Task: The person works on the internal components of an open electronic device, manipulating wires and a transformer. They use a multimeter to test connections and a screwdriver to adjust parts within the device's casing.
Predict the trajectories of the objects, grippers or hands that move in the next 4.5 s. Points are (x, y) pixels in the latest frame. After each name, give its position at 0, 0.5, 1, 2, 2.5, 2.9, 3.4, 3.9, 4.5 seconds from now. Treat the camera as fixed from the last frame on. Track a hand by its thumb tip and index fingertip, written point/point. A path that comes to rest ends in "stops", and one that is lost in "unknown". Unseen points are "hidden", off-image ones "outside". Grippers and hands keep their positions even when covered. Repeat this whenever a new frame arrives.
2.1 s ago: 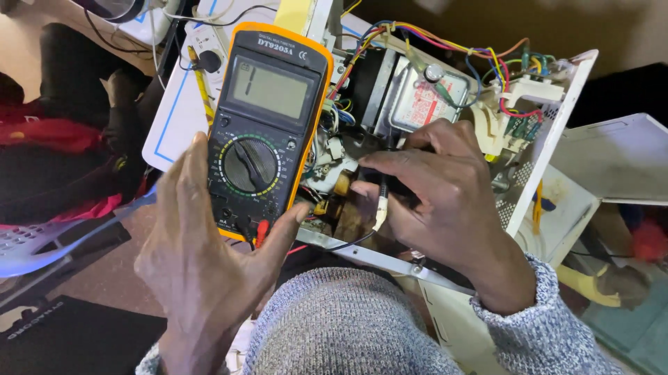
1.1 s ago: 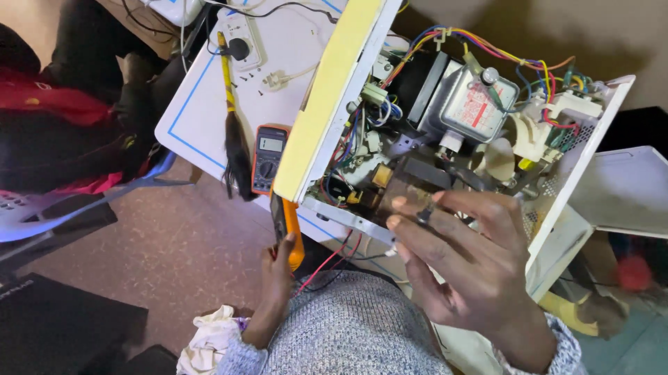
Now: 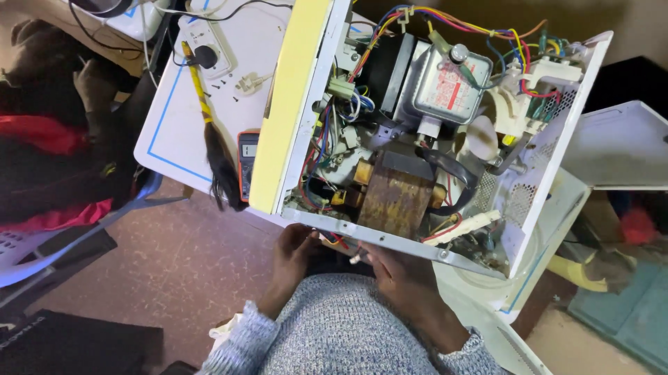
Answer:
white wire with green sleeve and metal terminal: hidden hidden hidden (309, 159) (339, 142) (341, 143) hidden hidden hidden
left hand: (316, 234)/(313, 232) (319, 268)/(299, 287) (299, 256)/(274, 278) (299, 220)/(318, 182) (285, 184)/(293, 176) (290, 180)/(293, 177) (285, 185)/(291, 178) (280, 185)/(293, 180) (293, 184)/(291, 178)
right hand: (372, 260)/(359, 247) (342, 195)/(340, 192) (367, 192)/(373, 205) (321, 207)/(337, 219) (354, 189)/(356, 189) (352, 188)/(357, 215) (358, 188)/(358, 208) (350, 187)/(352, 208) (357, 193)/(368, 211)

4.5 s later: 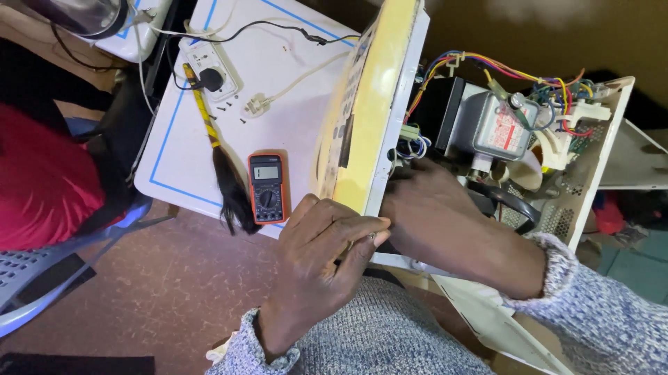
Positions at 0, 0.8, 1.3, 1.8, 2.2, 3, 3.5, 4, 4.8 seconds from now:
white wire with green sleeve and metal terminal: hidden (427, 197) (423, 195) (433, 195) (446, 173) (392, 181) (389, 175) (378, 173) (385, 176)
left hand: (384, 229)/(386, 224) (435, 233)/(444, 220) (431, 233)/(436, 218) (441, 220)/(441, 206) (407, 213)/(395, 204) (375, 187)/(395, 169) (368, 187)/(388, 165) (354, 187)/(374, 170) (386, 185)/(387, 170)
right hand: (403, 218)/(419, 235) (452, 242)/(454, 232) (448, 239)/(459, 226) (447, 227)/(451, 212) (477, 202)/(482, 194) (416, 209)/(450, 191) (436, 175)/(451, 185) (469, 286)/(479, 282) (520, 188)/(521, 186)

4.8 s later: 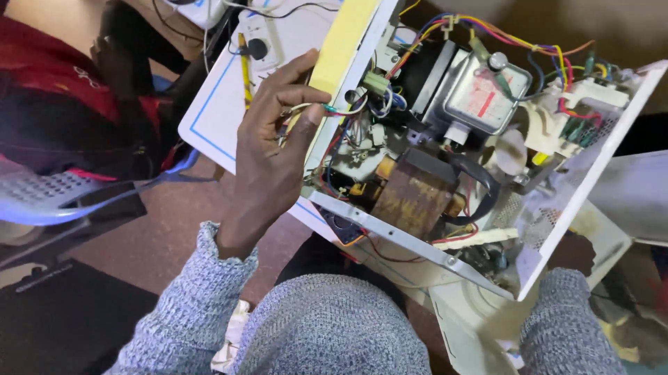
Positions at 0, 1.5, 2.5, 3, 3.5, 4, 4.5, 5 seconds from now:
white wire with green sleeve and metal terminal: (329, 108) (312, 84) (310, 83) (308, 84) (306, 83) (309, 78) (311, 81) (313, 84)
orange-yellow toothbrush: hidden (347, 190) (343, 184) (372, 187) (361, 207) (394, 212) (345, 157) hidden
left hand: (317, 108)/(326, 99) (295, 80)/(323, 85) (291, 79)/(321, 83) (290, 81)/(320, 82) (289, 81)/(317, 81) (289, 76)/(320, 79) (291, 81)/(317, 83) (294, 84)/(321, 83)
right hand: (560, 225)/(563, 224) (326, 190)/(319, 171) (342, 169)/(326, 161) (369, 189)/(371, 177) (385, 257)/(379, 211) (368, 238)/(367, 211) (335, 161)/(335, 154) (326, 163)/(335, 166)

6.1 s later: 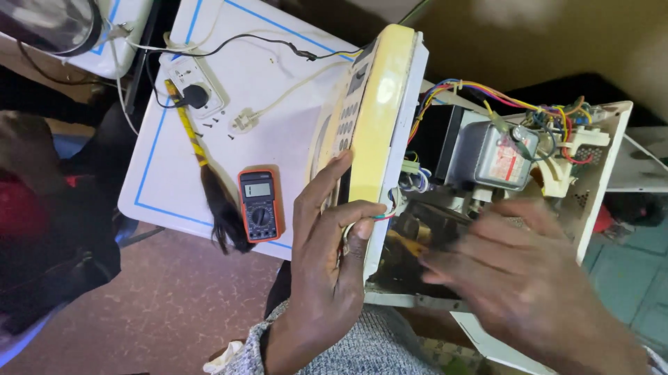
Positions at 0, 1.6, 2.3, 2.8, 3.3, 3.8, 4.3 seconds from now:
white wire with green sleeve and metal terminal: (379, 217) (390, 245) (395, 242) (401, 242) (402, 240) (396, 231) (397, 230)
orange-yellow toothbrush: (423, 253) (468, 214) (565, 131) (543, 196) (600, 207) outside outside
left hand: (362, 223)/(383, 208) (378, 256)/(386, 230) (387, 252)/(390, 225) (395, 250)/(400, 226) (401, 251)/(400, 227) (392, 238)/(391, 220) (396, 233)/(388, 216)
right hand: (437, 274)/(436, 261) (526, 205)/(484, 210) outside/(644, 147) (596, 200)/(601, 193) (643, 209)/(651, 200) outside outside

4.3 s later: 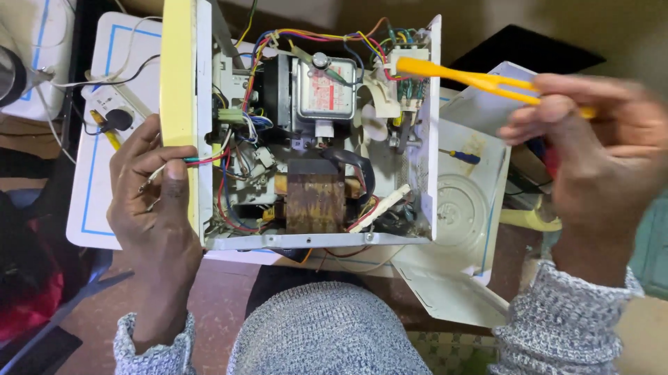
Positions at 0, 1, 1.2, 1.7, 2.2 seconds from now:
white wire with green sleeve and metal terminal: (192, 160) (184, 159) (189, 159) (194, 160) (221, 168)
orange-yellow toothbrush: (488, 82) (551, 155) (548, 146) (432, 185) hidden
left hand: (177, 158)/(187, 151) (171, 160)/(185, 150) (174, 159)/(189, 152) (209, 158)/(190, 147) (209, 163)/(197, 164)
right hand: (538, 95)/(536, 85) (579, 202)/(582, 185) (597, 181)/(585, 151) (437, 195)/(445, 191) (418, 202)/(419, 194)

